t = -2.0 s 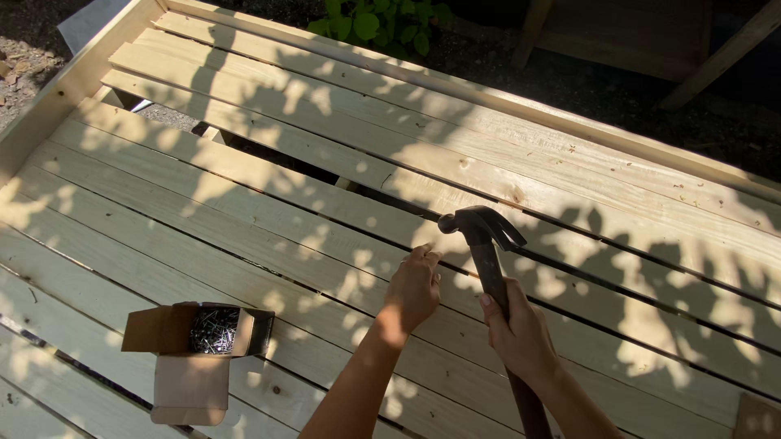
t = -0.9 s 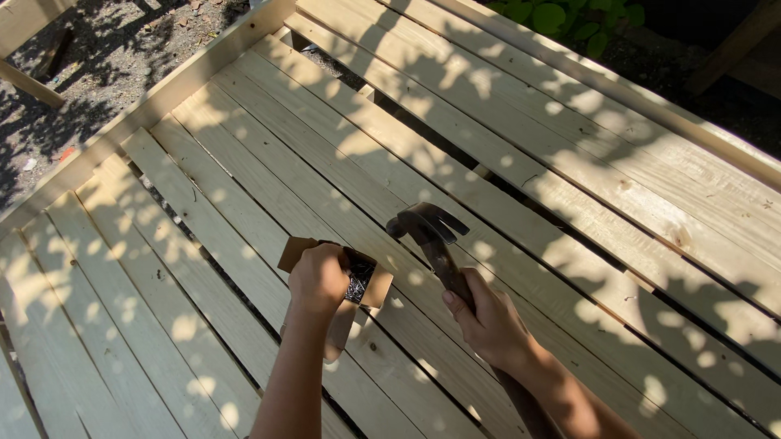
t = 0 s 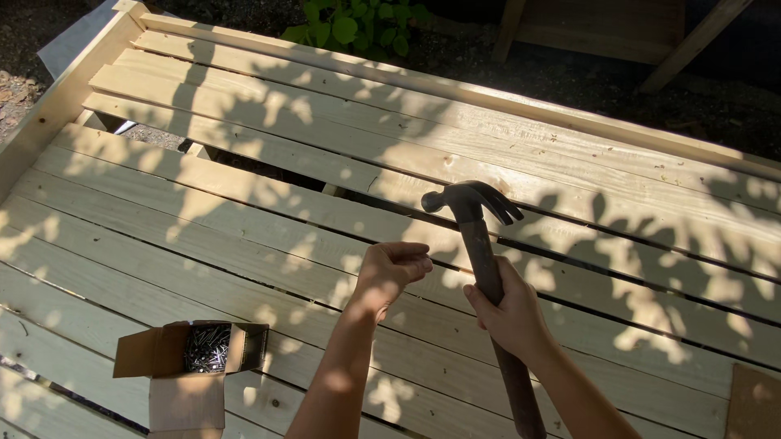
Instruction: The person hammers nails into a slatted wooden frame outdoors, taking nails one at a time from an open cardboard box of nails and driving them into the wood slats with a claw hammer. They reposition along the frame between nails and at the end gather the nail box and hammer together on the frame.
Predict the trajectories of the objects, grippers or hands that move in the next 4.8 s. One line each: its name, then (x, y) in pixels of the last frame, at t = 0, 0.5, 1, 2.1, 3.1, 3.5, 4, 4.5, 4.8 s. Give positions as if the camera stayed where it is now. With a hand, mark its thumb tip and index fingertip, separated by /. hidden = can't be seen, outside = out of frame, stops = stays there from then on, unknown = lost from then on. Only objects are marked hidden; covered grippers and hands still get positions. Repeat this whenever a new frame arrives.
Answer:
claw hammer: (487, 276) (548, 285) (528, 300) (539, 305) (536, 310) (541, 308) (523, 296) (533, 301) (535, 301)
pale wooden slat with a small crack: (451, 210) (451, 210) (451, 210) (451, 210) (451, 210) (451, 210) (451, 210) (451, 210) (483, 233)
small steel nail: (431, 256) (476, 239) (477, 234) (486, 243) stops
left hand: (426, 261)/(426, 251) (470, 233)/(469, 233) (471, 234)/(467, 234) (476, 245)/(475, 246) (468, 243)/(470, 234) (464, 242)/(469, 233) (463, 241)/(469, 231) (446, 240)/(460, 216) (452, 237)/(459, 212)
right hand: (466, 287)/(476, 272) (523, 287)/(535, 283) (508, 307)/(516, 299) (522, 303)/(529, 296) (521, 314)/(531, 302) (523, 307)/(537, 293) (510, 297)/(521, 286) (519, 299)/(526, 291) (521, 295)/(528, 293)

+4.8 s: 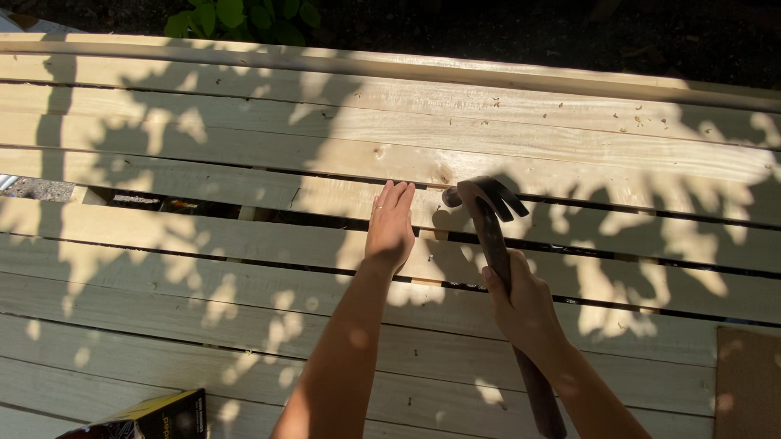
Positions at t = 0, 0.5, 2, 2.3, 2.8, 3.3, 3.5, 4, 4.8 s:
claw hammer: (499, 268) (512, 276) (70, 384) (119, 371) (309, 297) (491, 251) (514, 222) (575, 257) (575, 257)
pale wooden slat with a small crack: (430, 210) (435, 218) (466, 191) stops
small steel nail: hidden hidden hidden hidden (188, 300) (365, 242) (405, 217) (412, 202) hidden
left hand: (408, 213)/(411, 185) (409, 205)/(413, 197) (190, 341)/(185, 338) (184, 346)/(184, 345) (189, 300)/(178, 293) (356, 243)/(361, 224) (407, 216)/(407, 204) (410, 200)/(405, 207) (428, 260)/(421, 264)
right hand: (485, 265)/(492, 260) (496, 276)/(503, 263) (269, 302)/(280, 298) (280, 309)/(288, 302) (371, 263)/(379, 269) (475, 242)/(485, 232) (504, 229)/(521, 210) (490, 243)/(488, 224) (465, 289)/(461, 270)

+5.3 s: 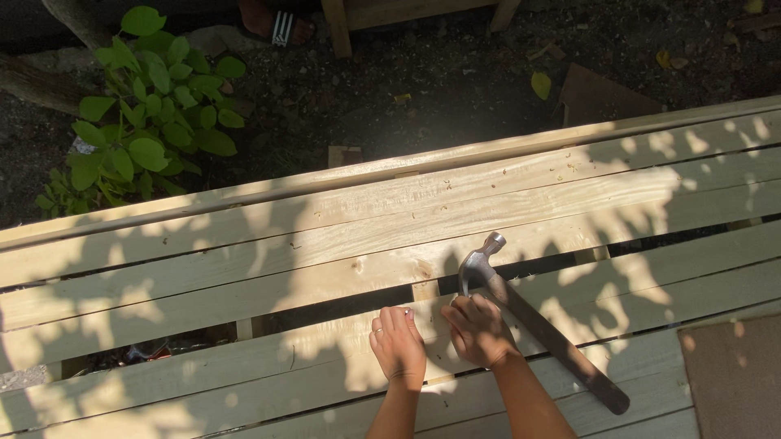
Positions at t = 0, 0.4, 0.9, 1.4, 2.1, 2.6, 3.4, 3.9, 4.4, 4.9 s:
claw hammer: (537, 326) (537, 326) (537, 326) (537, 326) (488, 299) (462, 305) (457, 307) (452, 305) (444, 297) (468, 306)
small steel nail: hidden hidden (421, 252) (403, 250) stops
left hand: (410, 313)/(406, 315) (419, 319)/(415, 318) (422, 256)/(421, 248) (401, 252)/(401, 248) (402, 249)/(399, 248) (410, 257)/(407, 253) (401, 255)/(398, 243) (392, 264)/(392, 245) (393, 259)/(393, 240) (399, 272)/(379, 237)
right hand: (452, 324)/(443, 310) (459, 330)/(451, 315) (452, 321)/(443, 306) (456, 313)/(453, 299) (477, 297)/(483, 296) (454, 302)/(461, 294) (452, 304)/(461, 297) (450, 303)/(459, 287) (444, 291)/(455, 287) (466, 305)/(471, 302)

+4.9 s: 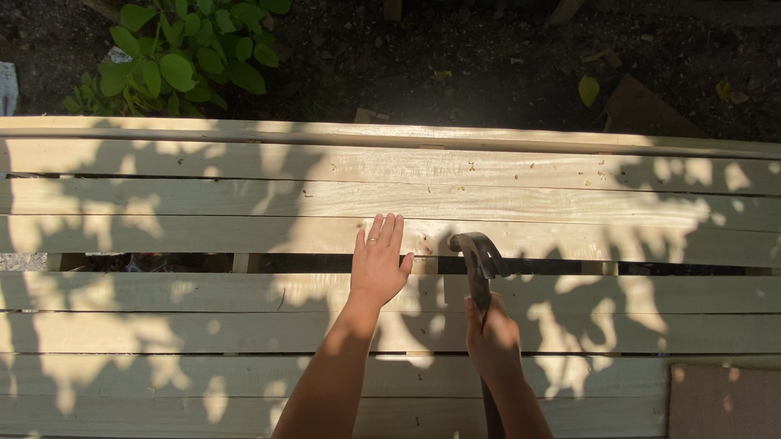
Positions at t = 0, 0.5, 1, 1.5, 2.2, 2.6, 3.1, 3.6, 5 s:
claw hammer: (481, 302) (478, 307) (467, 295) (451, 293) (465, 279) stops
open cardboard box of nails: hidden hidden hidden hidden outside outside outside outside (281, 236)
left hand: (410, 255)/(398, 216) (383, 249)/(398, 226) (382, 251)/(401, 218) (401, 257)/(394, 221) (384, 272)/(372, 236) (394, 268)/(381, 232) (254, 302)/(271, 284) outside (287, 229)/(286, 226)
right hand: (470, 301)/(476, 300) (466, 301)/(470, 301) (455, 290)/(461, 295) (440, 287)/(444, 293) (454, 282)/(471, 268) (441, 272)/(466, 245) (264, 287)/(259, 254) (207, 346)/(195, 325) (359, 241)/(353, 235)

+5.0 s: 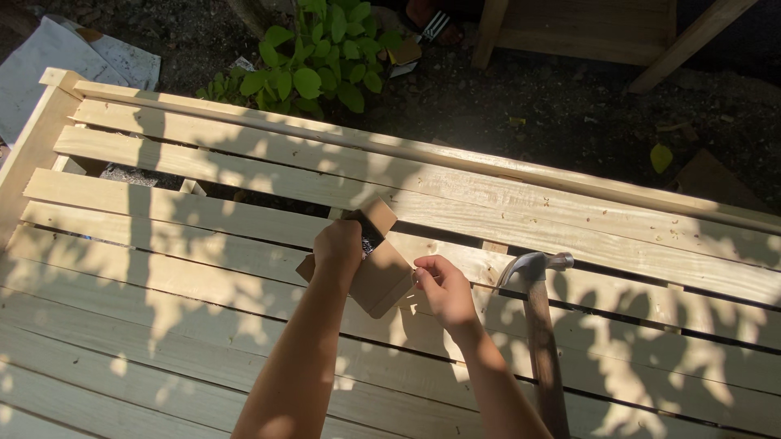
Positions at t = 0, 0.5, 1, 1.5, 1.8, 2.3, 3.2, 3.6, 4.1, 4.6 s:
claw hammer: (542, 335) (542, 335) (542, 335) (522, 344) (518, 341) (521, 348) (543, 360) (539, 363) (540, 357) (539, 315)
small steel nail: hidden hidden (429, 272) (455, 248) (476, 237) (476, 241) (478, 238) (481, 238) (482, 241) (486, 244)
left hand: (354, 247)/(352, 244) (354, 231)/(350, 230) (425, 274)/(427, 278) (450, 249)/(456, 241) (472, 238)/(475, 235) (471, 241)/(474, 241) (479, 244)/(477, 235) (477, 240)/(477, 237) (478, 241)/(478, 240) (476, 247)/(479, 222)
right hand: (421, 271)/(415, 265) (424, 264)/(419, 255) (440, 273)/(435, 265) (492, 318)/(522, 307) (496, 332)/(518, 324) (501, 337)/(526, 327) (550, 324)/(531, 338) (552, 324)/(530, 328) (533, 320)/(524, 334) (517, 293)/(530, 295)

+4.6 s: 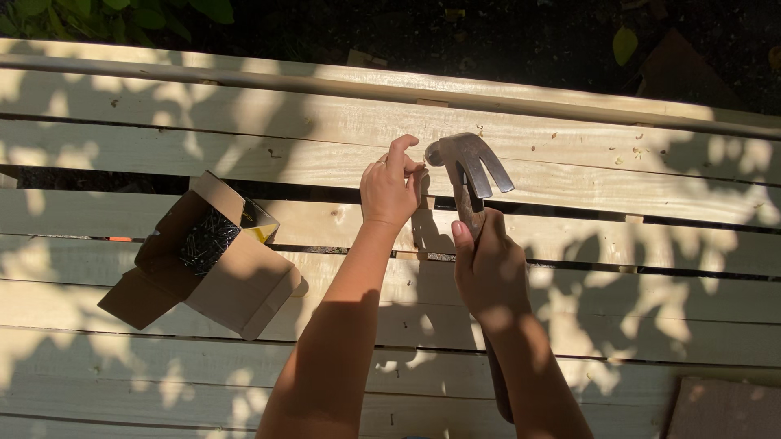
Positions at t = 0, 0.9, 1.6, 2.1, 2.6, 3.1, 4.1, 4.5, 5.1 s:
claw hammer: (481, 250) (469, 243) (470, 242) (458, 268) (406, 263) (365, 263) (472, 252) (472, 262) (469, 279)
small steel nail: hidden hidden hidden hidden hidden hidden (394, 118) (411, 124) (416, 154)
left hand: (414, 172)/(413, 142) (403, 191)/(402, 165) (406, 188)/(406, 162) (404, 205)/(403, 169) (240, 162)/(241, 153) (262, 168)/(265, 173) (396, 121)/(383, 105) (410, 128)/(407, 126) (414, 152)/(412, 154)
right hand: (457, 225)/(473, 224) (451, 212)/(471, 211) (453, 215)/(471, 214) (446, 255)/(458, 257) (398, 242)/(405, 255) (354, 243)/(363, 251) (464, 211)/(468, 228) (463, 228)/(461, 233) (462, 250)/(458, 251)

